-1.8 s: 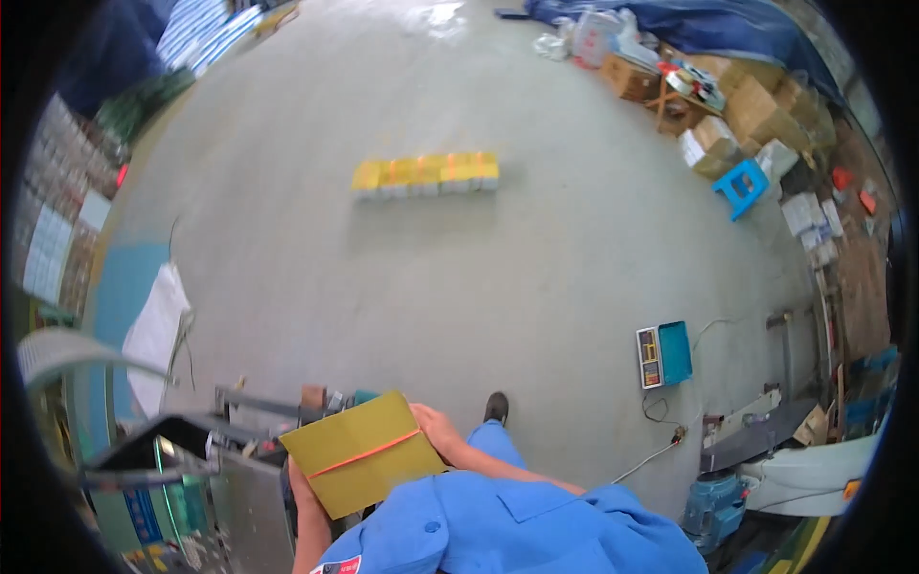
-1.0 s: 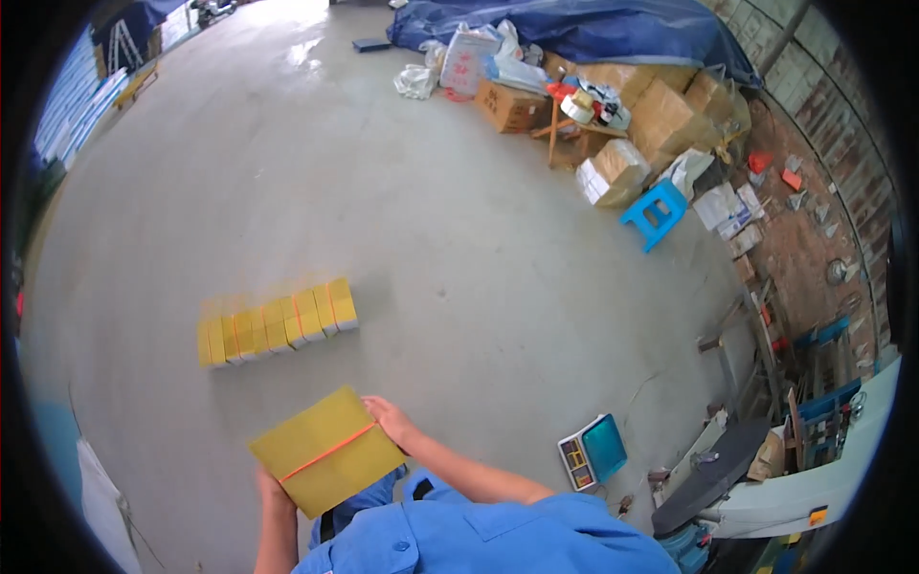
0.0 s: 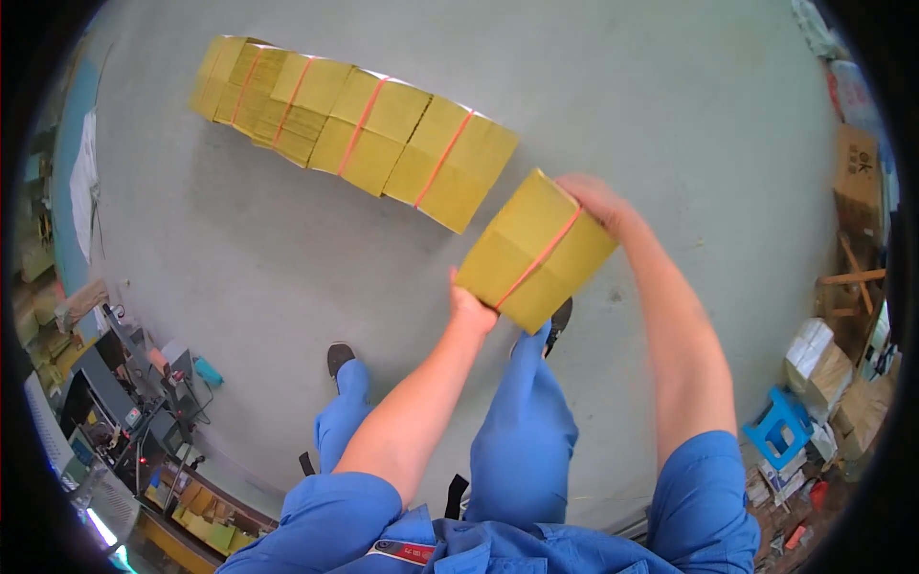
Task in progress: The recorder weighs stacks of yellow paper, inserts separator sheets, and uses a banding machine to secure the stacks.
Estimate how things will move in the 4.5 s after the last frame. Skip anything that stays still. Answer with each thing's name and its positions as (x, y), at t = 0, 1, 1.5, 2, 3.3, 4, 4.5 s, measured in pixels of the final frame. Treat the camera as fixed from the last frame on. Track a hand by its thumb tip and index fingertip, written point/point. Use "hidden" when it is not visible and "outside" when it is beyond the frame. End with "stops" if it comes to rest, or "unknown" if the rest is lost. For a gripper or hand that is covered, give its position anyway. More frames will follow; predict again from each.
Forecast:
yellow paper bundle with red band: (536, 253) (530, 208) (530, 208) (530, 208) hidden hidden hidden
left hand: (451, 266)/(487, 257) (386, 290)/(361, 276) (246, 358)/(222, 316) outside/(343, 567) (331, 564)/(337, 556) outside outside
right hand: (556, 187)/(548, 192) (567, 251)/(582, 247) (422, 522)/(418, 505) (497, 488)/(484, 467) (185, 403)/(183, 396) (221, 539)/(223, 538) (220, 570)/(222, 571)

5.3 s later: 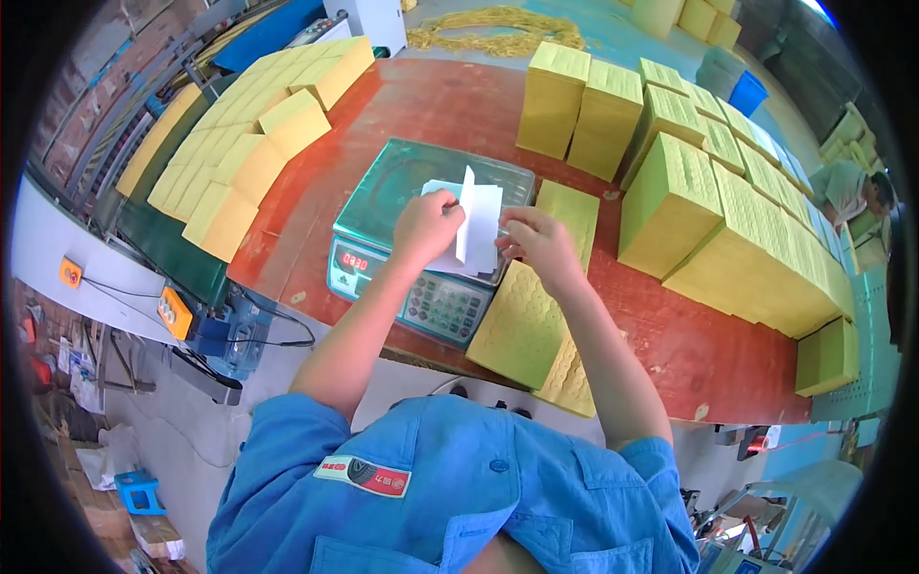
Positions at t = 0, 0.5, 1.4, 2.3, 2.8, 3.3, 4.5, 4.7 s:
white separator sheet: (465, 212) (459, 217) (446, 206) (447, 212) (436, 187) (671, 263) (840, 339) (840, 339)
white separator sheet: (485, 227) (487, 226) (464, 216) (477, 220) (526, 208) (709, 350) (752, 367) (754, 367)
left hand: (463, 212)/(451, 212) (456, 211)/(455, 206) (467, 203)/(455, 198) (458, 205)/(454, 204) (395, 186)/(393, 147) (641, 258)/(655, 256) (836, 321)/(833, 321) (834, 323)/(831, 322)
right hand: (513, 225)/(504, 219) (509, 217)/(508, 209) (488, 214)/(473, 198) (485, 203)/(490, 203) (559, 216)/(566, 225) (721, 354)/(721, 359) (756, 375)/(756, 377) (758, 375)/(757, 378)

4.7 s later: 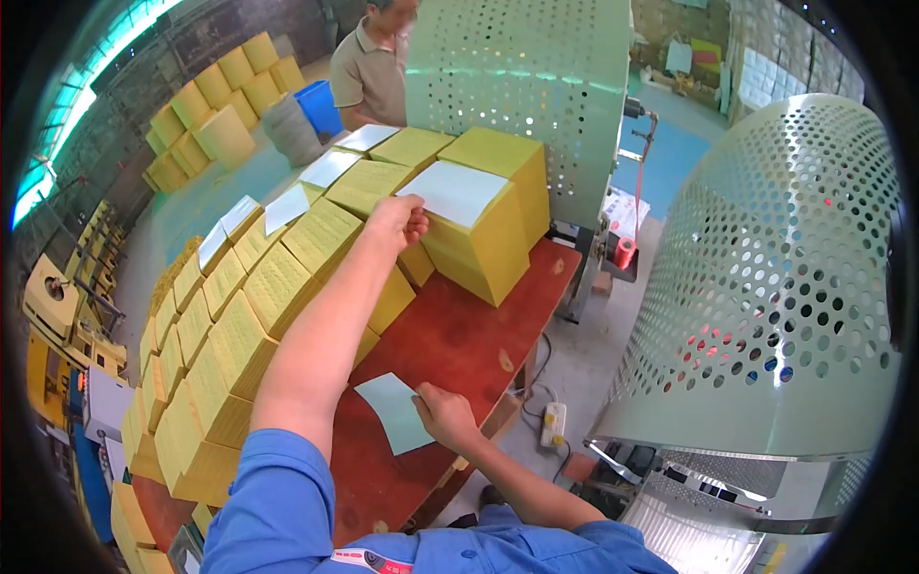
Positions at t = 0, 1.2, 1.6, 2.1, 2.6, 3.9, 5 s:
white separator sheet: (452, 191) (462, 199) (462, 245) (401, 427) (368, 440) hidden hidden
white separator sheet: (395, 412) (498, 283) (489, 342) (492, 469) (495, 520) (709, 542) hidden
tall stack of yellow paper: (475, 238) (474, 234) (469, 279) (426, 424) (420, 469) (670, 550) (687, 557)
left hand: (423, 200)/(418, 208) (465, 185)/(445, 175) (460, 232)/(451, 209) (403, 423)/(409, 371) (370, 426)/(385, 395) (633, 543)/(643, 532) (656, 552)/(660, 534)
right hand: (416, 400)/(423, 397) (527, 270)/(526, 259) (520, 329)/(518, 311) (485, 456)/(484, 457) (502, 513)/(499, 502) (713, 548)/(715, 531) (730, 548)/(726, 536)

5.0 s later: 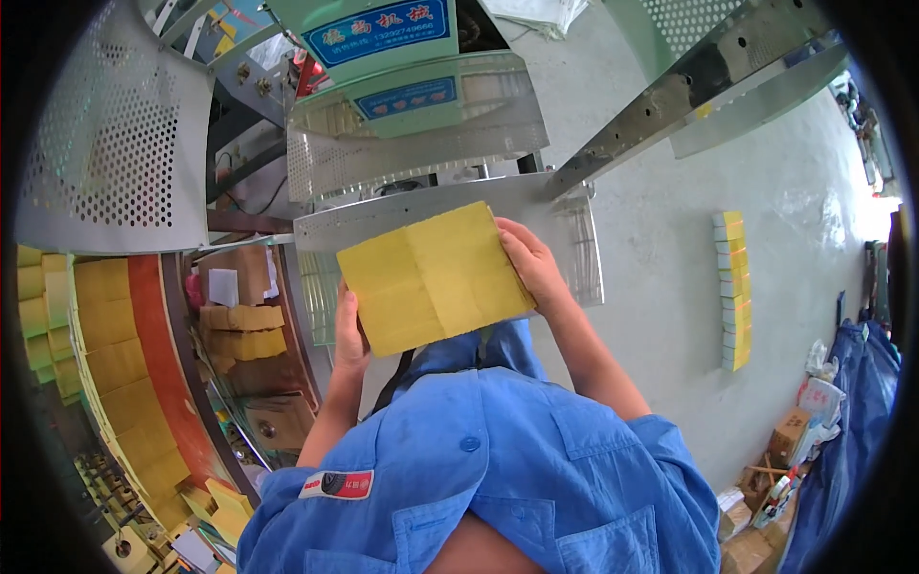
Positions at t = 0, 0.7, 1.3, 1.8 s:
tall stack of yellow paper: (435, 278) (433, 279) (436, 280) (455, 246)
left hand: (352, 293)/(364, 270) (349, 296)/(361, 274) (359, 287)/(374, 278) (386, 293)/(392, 273)
right hand: (503, 237)/(494, 225) (510, 232)/(509, 238) (505, 236)/(496, 234) (530, 225)/(523, 209)

